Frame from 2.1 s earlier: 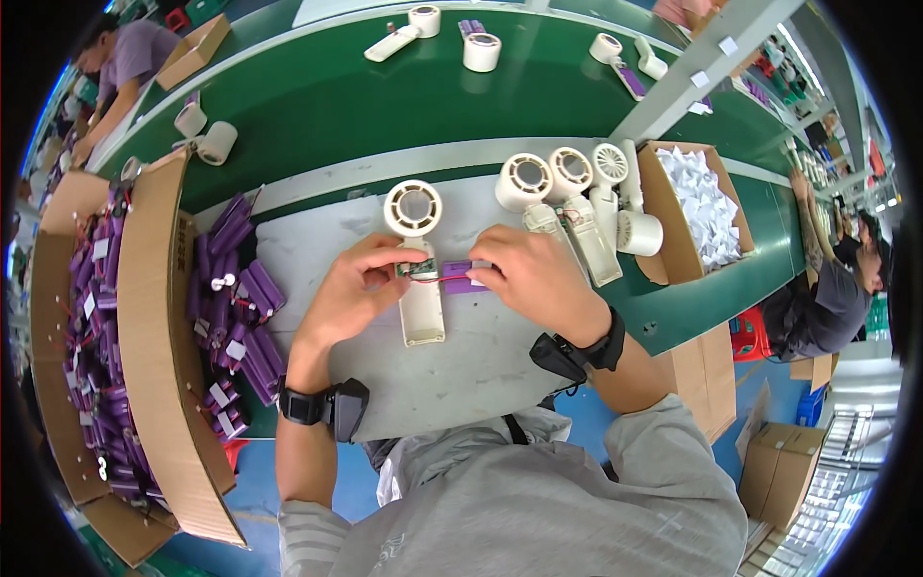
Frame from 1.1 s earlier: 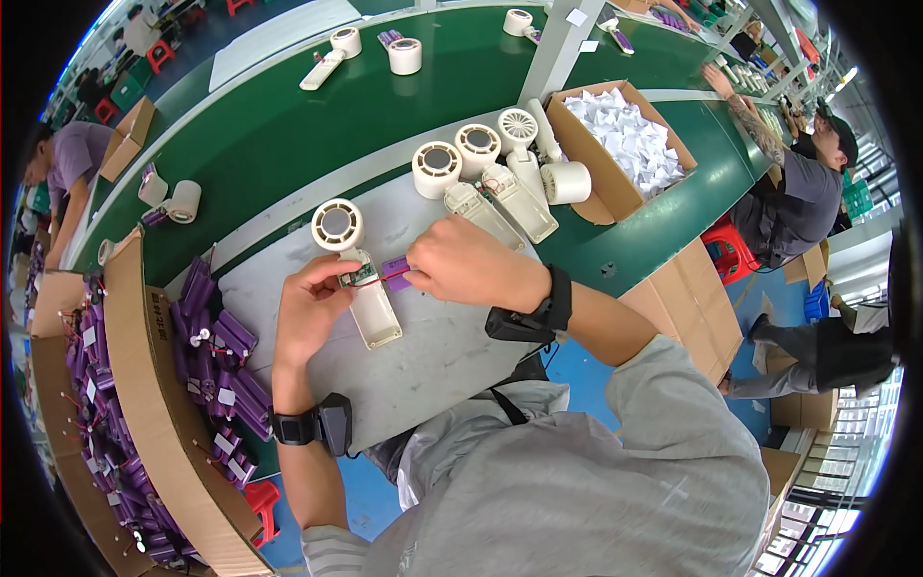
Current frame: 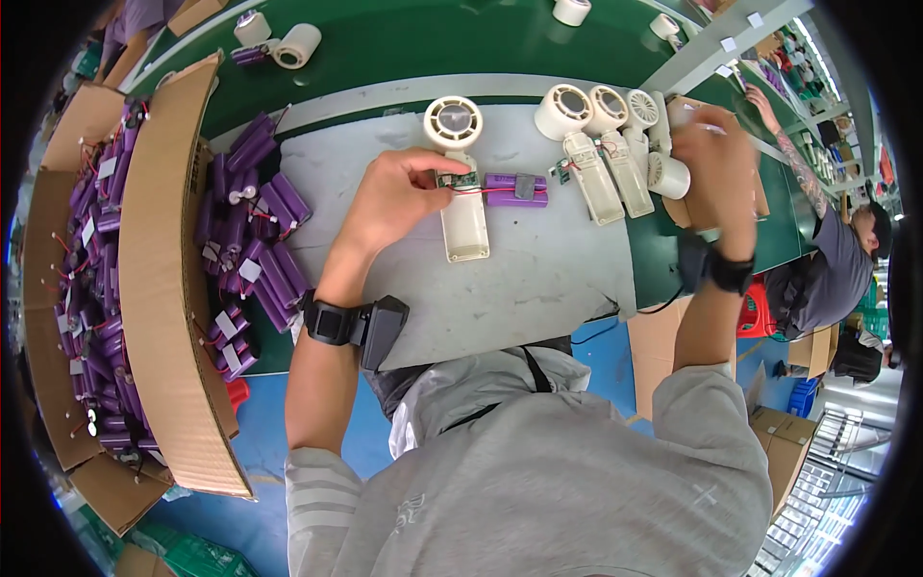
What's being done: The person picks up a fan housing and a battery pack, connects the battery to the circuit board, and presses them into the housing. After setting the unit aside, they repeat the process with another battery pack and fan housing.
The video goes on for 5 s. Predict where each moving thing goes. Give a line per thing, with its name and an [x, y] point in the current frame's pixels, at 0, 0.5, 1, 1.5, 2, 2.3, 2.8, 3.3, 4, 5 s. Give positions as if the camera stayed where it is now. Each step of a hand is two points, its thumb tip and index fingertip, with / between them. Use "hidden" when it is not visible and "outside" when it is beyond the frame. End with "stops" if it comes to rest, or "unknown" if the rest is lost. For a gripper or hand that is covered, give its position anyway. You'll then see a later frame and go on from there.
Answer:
white handheld fan housing: [460, 176] [460, 176] [460, 176] [460, 176] [460, 176] [460, 176] [458, 172] [457, 173] [460, 152] outside
purple battery pack: [515, 190] [509, 192] [505, 229] [505, 224] [474, 227] [473, 223] [470, 220] [467, 217] [466, 197] [512, 6]
white handheld fan housing: hidden hidden hidden hidden hidden hidden hidden hidden outside [624, 5]
left hand: [444, 197]/[462, 172] [447, 193]/[465, 168] [457, 195]/[467, 167] [460, 192]/[468, 166] [452, 193]/[469, 166] [451, 190]/[470, 168] [456, 200]/[466, 170] [458, 217]/[465, 172] [460, 196]/[461, 144] [449, 183]/[451, 154]
right hand: [684, 145]/[682, 128] [506, 204]/[486, 159] [532, 256]/[471, 184] [523, 265]/[481, 183] [488, 260]/[466, 196] [487, 260]/[471, 211] [479, 254]/[478, 214] [473, 253]/[465, 186] [477, 216]/[469, 154] [592, 28]/[593, 17]

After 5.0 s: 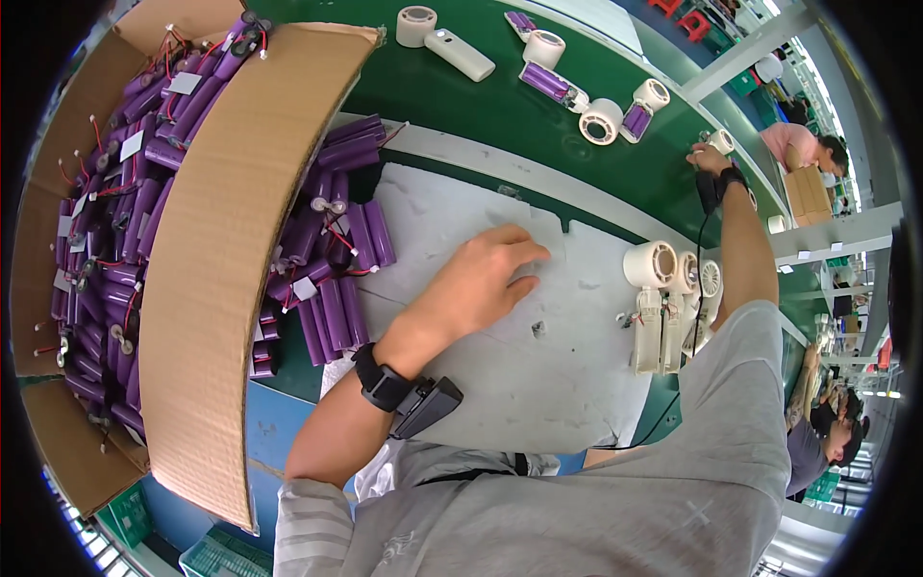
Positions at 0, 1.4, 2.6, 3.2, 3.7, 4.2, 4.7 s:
white handheld fan housing: [714, 144] [562, 291] stops
purple battery pack: hidden [361, 227] [576, 305] [574, 313] stops
left hand: [523, 281]/[536, 256] [497, 251]/[498, 226] [519, 297]/[538, 282] [518, 295]/[540, 286] [537, 294]/[538, 282] [531, 292]/[539, 274] [531, 298]/[546, 262]
right hand: [677, 154]/[681, 142] [375, 253]/[381, 236] [542, 296]/[548, 288] [543, 303]/[544, 293] [549, 298]/[548, 286] [544, 298]/[546, 287] [543, 300]/[540, 288]

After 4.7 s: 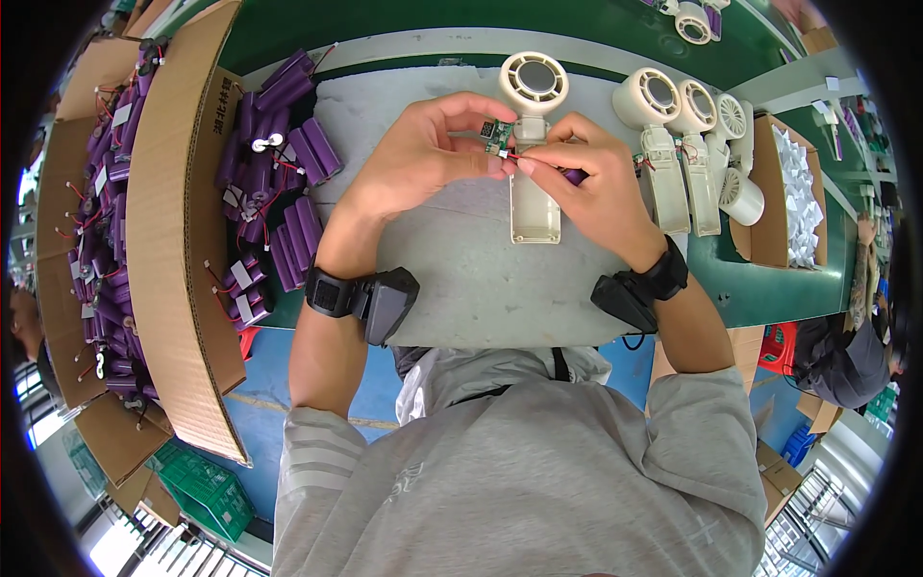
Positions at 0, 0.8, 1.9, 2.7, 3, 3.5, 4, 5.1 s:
purple battery pack: [575, 175] [572, 176] [569, 175] [567, 167] [559, 165] [543, 166] [572, 160] [575, 167]
small green circuit board: [498, 137] [499, 139] [496, 140] [520, 142] [522, 145] [514, 150] [525, 138] [523, 144]
left hand: [506, 163]/[518, 121] [506, 162]/[508, 128] [501, 163]/[506, 130] [492, 160]/[517, 123] [482, 159]/[500, 127] [472, 158]/[486, 137] [506, 161]/[513, 123] [516, 166]/[523, 133]
right hand: [527, 165]/[521, 153] [528, 166]/[521, 152] [524, 169]/[520, 157] [521, 155]/[530, 121] [516, 159]/[525, 119] [507, 160]/[512, 127] [530, 148]/[528, 122] [535, 157]/[538, 135]

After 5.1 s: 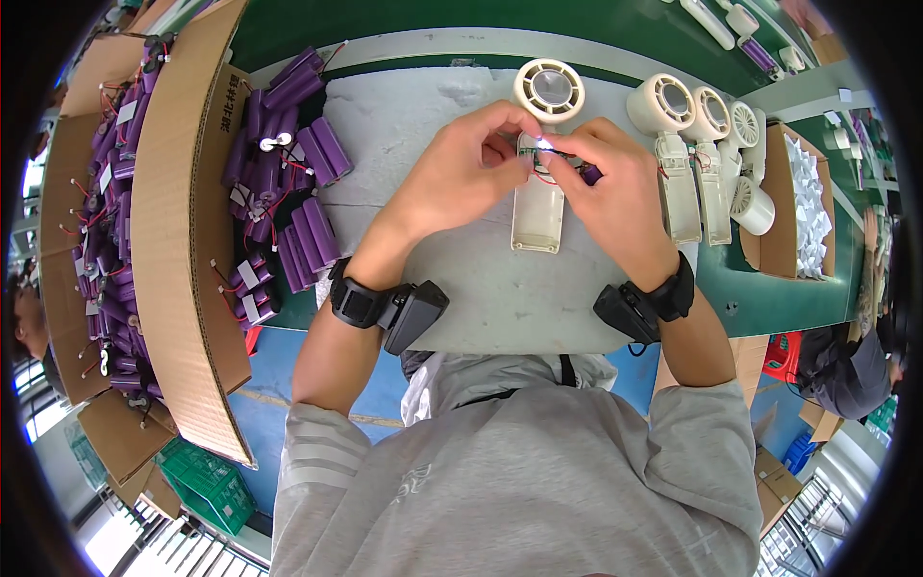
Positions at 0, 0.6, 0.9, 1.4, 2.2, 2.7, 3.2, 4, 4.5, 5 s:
purple battery pack: [588, 173] [588, 196] [581, 162] [560, 166] [560, 166] [549, 165] [548, 164] [572, 155] [564, 171] [559, 209]
small green circuit board: [537, 149] [536, 154] [512, 136] [509, 141] [513, 141] [505, 141] [503, 140] [508, 140] stops
left hand: [529, 171]/[536, 137] [519, 150]/[546, 138] [497, 151]/[524, 124] [493, 161]/[519, 129] [493, 161]/[523, 131] [486, 159]/[511, 130] [482, 160]/[506, 131] [489, 159]/[512, 132] [492, 157]/[520, 127] [510, 167]/[527, 128]
right hand: [549, 162]/[552, 139] [561, 206]/[550, 163] [578, 176]/[570, 136] [574, 184]/[582, 179] [578, 185]/[587, 182] [584, 190]/[587, 186] [572, 190]/[577, 184] [642, 122]/[640, 109] [571, 170]/[548, 136] [587, 262]/[526, 152]

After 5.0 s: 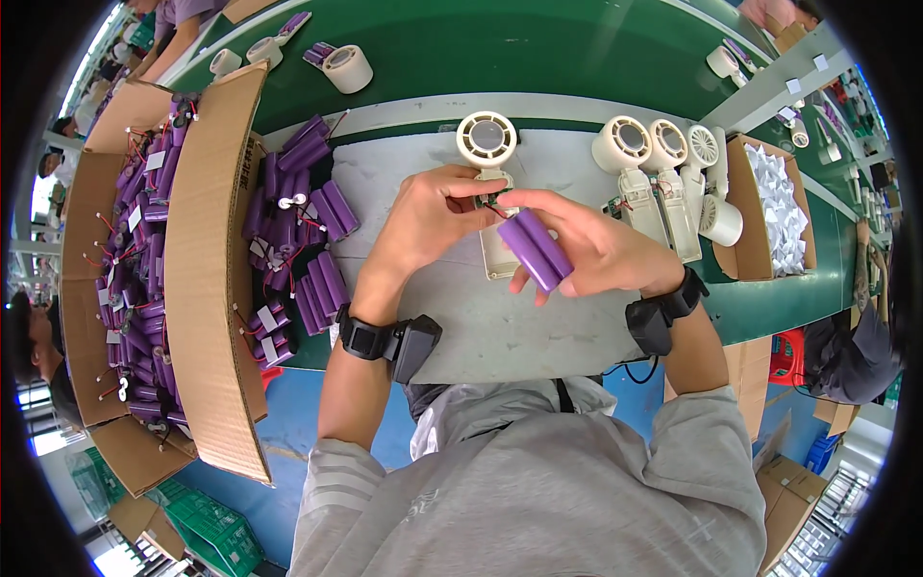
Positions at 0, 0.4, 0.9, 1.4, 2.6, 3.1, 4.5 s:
white handheld fan housing: [495, 192] [495, 192] [495, 192] [495, 192] [491, 193] [491, 199] [670, 31]
purple battery pack: [535, 250] [529, 253] [505, 245] [504, 242] [499, 235] [500, 240] [670, 42]
left hand: [494, 218]/[507, 182] [494, 214]/[504, 181] [483, 208]/[509, 178] [487, 206]/[508, 183] [501, 239]/[507, 186] [500, 234]/[509, 183] [335, 137]/[345, 134]
right hand: [560, 290]/[503, 204] [547, 298]/[509, 212] [518, 275]/[504, 216] [521, 278]/[508, 231] [518, 264]/[526, 226] [517, 270]/[499, 201] [353, 199]/[340, 175]

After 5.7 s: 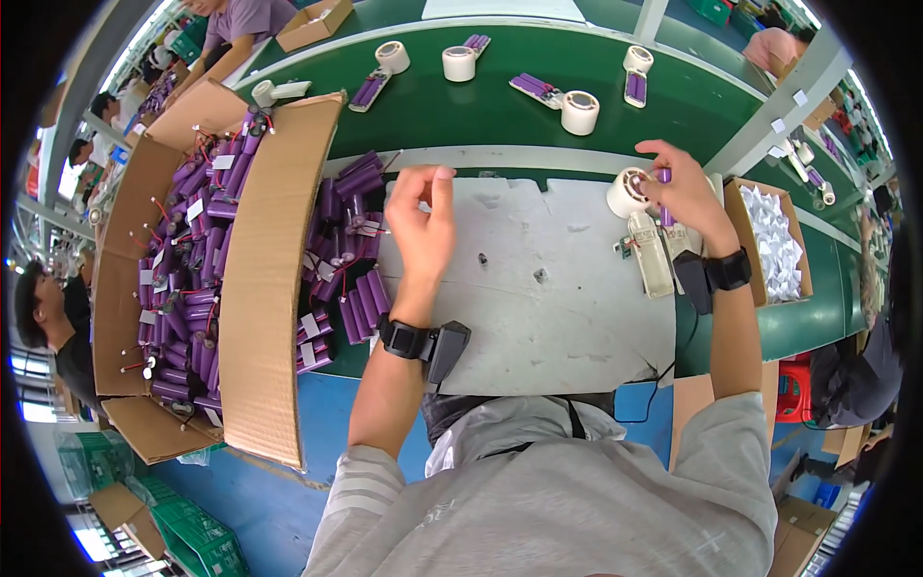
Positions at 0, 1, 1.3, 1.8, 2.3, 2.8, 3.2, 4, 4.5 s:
white handheld fan housing: [642, 226] [547, 226] stops
purple battery pack: [666, 198] [582, 229] [565, 243] [553, 250] [568, 246] [575, 242] [573, 244] [577, 236] [580, 238]
small green circuit board: [625, 247] [523, 233] [519, 234] [514, 245] [520, 241] [518, 238] [517, 236] [529, 231] [537, 226]
left hand: [441, 169]/[445, 175] [526, 245]/[530, 227] [523, 248]/[530, 230] [493, 247]/[513, 231] [520, 249]/[529, 235] [527, 240]/[529, 232] [526, 250]/[531, 227] [530, 244]/[527, 220] [537, 244]/[534, 218]
right hand: [641, 185]/[639, 152] [555, 230]/[554, 204] [543, 246]/[539, 236] [536, 254]/[536, 253] [545, 248]/[537, 240] [547, 240]/[538, 232] [544, 245]/[536, 238] [547, 238]/[545, 236] [550, 234]/[552, 234]

